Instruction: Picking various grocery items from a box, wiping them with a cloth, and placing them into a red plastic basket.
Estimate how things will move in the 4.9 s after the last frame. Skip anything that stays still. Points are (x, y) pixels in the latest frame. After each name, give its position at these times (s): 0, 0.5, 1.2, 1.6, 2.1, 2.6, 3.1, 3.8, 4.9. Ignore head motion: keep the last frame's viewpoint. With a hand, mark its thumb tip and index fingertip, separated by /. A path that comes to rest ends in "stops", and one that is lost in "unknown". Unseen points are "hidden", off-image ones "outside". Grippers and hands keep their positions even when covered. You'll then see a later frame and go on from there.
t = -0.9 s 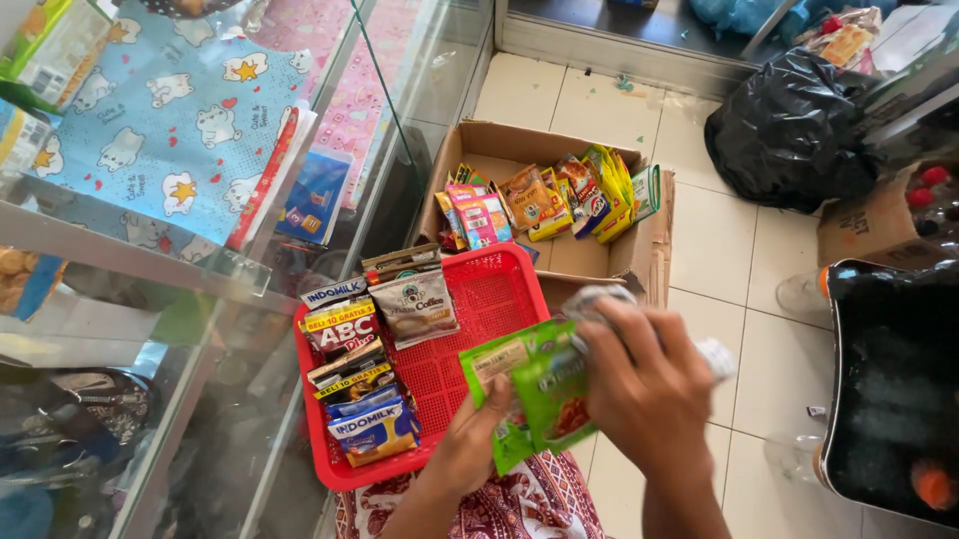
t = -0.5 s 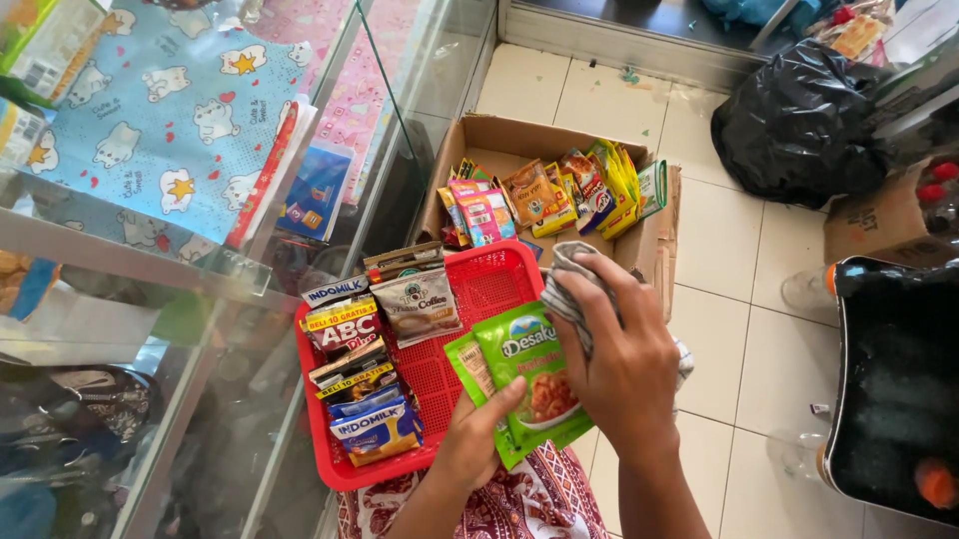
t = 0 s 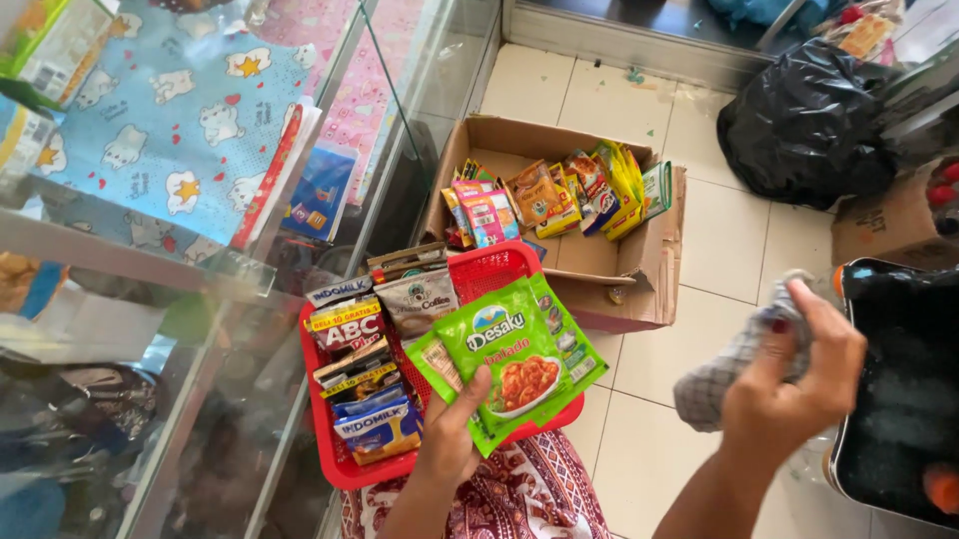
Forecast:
bunch of green Desaku seasoning sachets: (506, 362) (481, 354) (536, 360) (521, 357) (493, 367) (478, 372) (485, 382) (502, 360) (422, 420)
grey checkered cloth: (742, 367) (650, 415) (579, 448) (588, 392) (546, 414) (589, 422) (527, 348) (552, 441) (520, 441)
left hand: (480, 374)/(489, 340) (464, 367)/(456, 327) (503, 384)/(514, 355) (500, 355)/(521, 309) (462, 378)/(506, 304) (484, 386)/(425, 297) (474, 412)/(472, 334) (455, 365)/(449, 333) (378, 455)/(371, 343)
right hand: (783, 319)/(795, 292) (655, 358)/(655, 344) (577, 389)/(576, 360) (555, 392)/(575, 382) (494, 477)/(531, 402) (565, 410)/(572, 372) (523, 346)/(516, 300) (542, 409)/(562, 367) (490, 449)/(495, 381)

